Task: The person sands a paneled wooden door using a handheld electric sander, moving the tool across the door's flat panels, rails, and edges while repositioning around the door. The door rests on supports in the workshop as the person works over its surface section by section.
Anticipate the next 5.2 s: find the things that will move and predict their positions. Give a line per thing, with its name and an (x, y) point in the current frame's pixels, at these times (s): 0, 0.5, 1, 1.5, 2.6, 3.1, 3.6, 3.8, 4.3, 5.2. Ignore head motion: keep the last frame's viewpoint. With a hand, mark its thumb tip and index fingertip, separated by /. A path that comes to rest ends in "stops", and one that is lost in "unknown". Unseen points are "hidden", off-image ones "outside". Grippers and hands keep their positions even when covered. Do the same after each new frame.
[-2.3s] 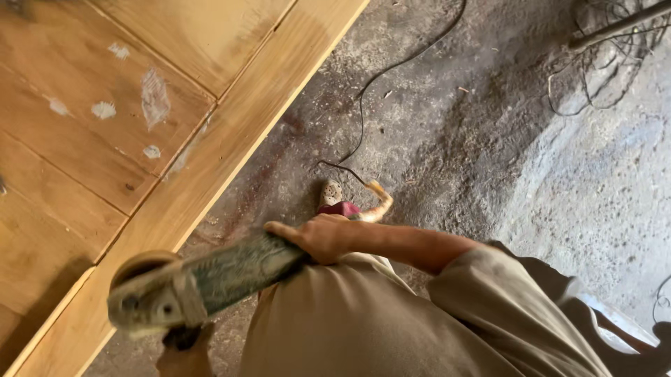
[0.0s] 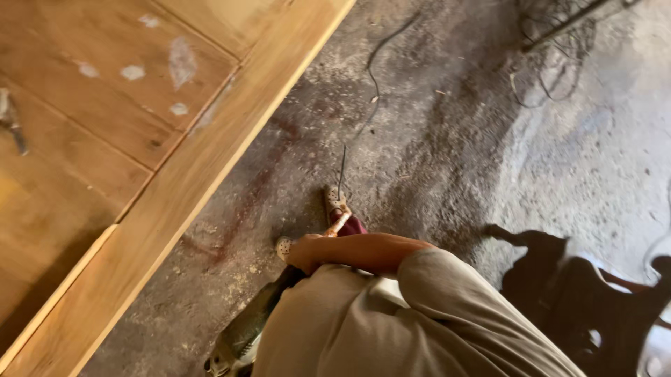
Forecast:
green and gray corded electric sander: (252, 323) (252, 329) (243, 339) (220, 340) (229, 332) (243, 327) (242, 336) stops
left hand: (263, 344)/(256, 343) (268, 345)/(260, 342) (257, 357)/(248, 352) (237, 363)/(234, 365) (245, 350)/(236, 354) unknown
right hand: (299, 276)/(288, 266) (305, 276)/(296, 268) (300, 289)/(286, 270) (289, 307)/(248, 278) (288, 306)/(267, 279) (292, 304)/(272, 284) (291, 302)/(271, 282) (294, 301)/(276, 283) (291, 302)/(268, 279) (289, 303)/(269, 279)

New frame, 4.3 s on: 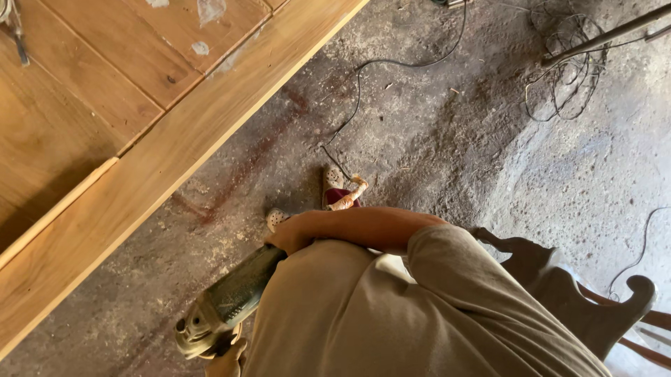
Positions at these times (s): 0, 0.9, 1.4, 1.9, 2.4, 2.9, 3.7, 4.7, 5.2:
green and gray corded electric sander: (231, 296) (229, 299) (226, 306) (220, 293) (200, 243) (121, 230) (86, 231) (134, 207) (165, 187)
left hand: (251, 321)/(244, 323) (248, 321)/(243, 324) (246, 328)/(243, 334) (238, 322)/(241, 327) (193, 289)/(195, 297) (104, 291)/(107, 294) (62, 292)/(68, 294) (105, 262)/(108, 262) (134, 241)/(137, 241)
right hand: (283, 270)/(262, 245) (281, 271)/(263, 245) (282, 270)/(263, 246) (276, 254)/(243, 235) (279, 209)/(232, 181) (225, 238)/(190, 190) (194, 239)/(165, 192) (233, 228)/(209, 175) (258, 226)/(239, 170)

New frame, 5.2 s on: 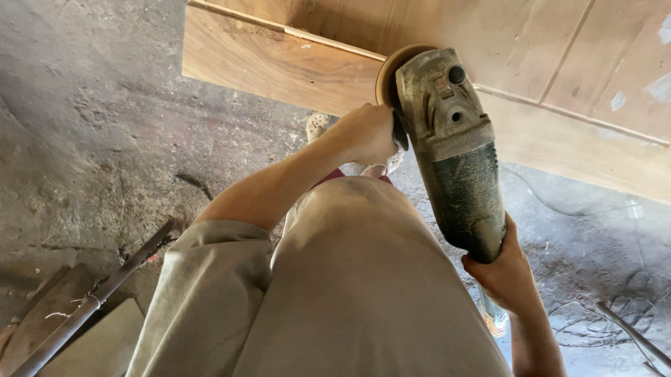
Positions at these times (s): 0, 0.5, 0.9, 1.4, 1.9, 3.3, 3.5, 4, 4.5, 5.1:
green and gray corded electric sander: (456, 150) (477, 157) (445, 150) (387, 107) (431, 127) (444, 159) (391, 136) (462, 168) (491, 177) (381, 121)
left hand: (386, 145)/(380, 140) (406, 147)/(405, 141) (368, 142)/(373, 137) (315, 119)/(311, 112) (362, 135)/(352, 128) (393, 149)/(383, 143) (354, 137)/(343, 133) (404, 150)/(399, 149) (422, 153)/(418, 150) (342, 125)/(337, 124)
right hand: (466, 258)/(502, 208) (475, 264)/(516, 222) (455, 256)/(488, 207) (437, 215)/(458, 151) (464, 239)/(491, 179) (444, 261)/(484, 218) (423, 247)/(453, 196) (462, 272)/(501, 228) (477, 277)/(514, 241) (426, 229)/(453, 175)

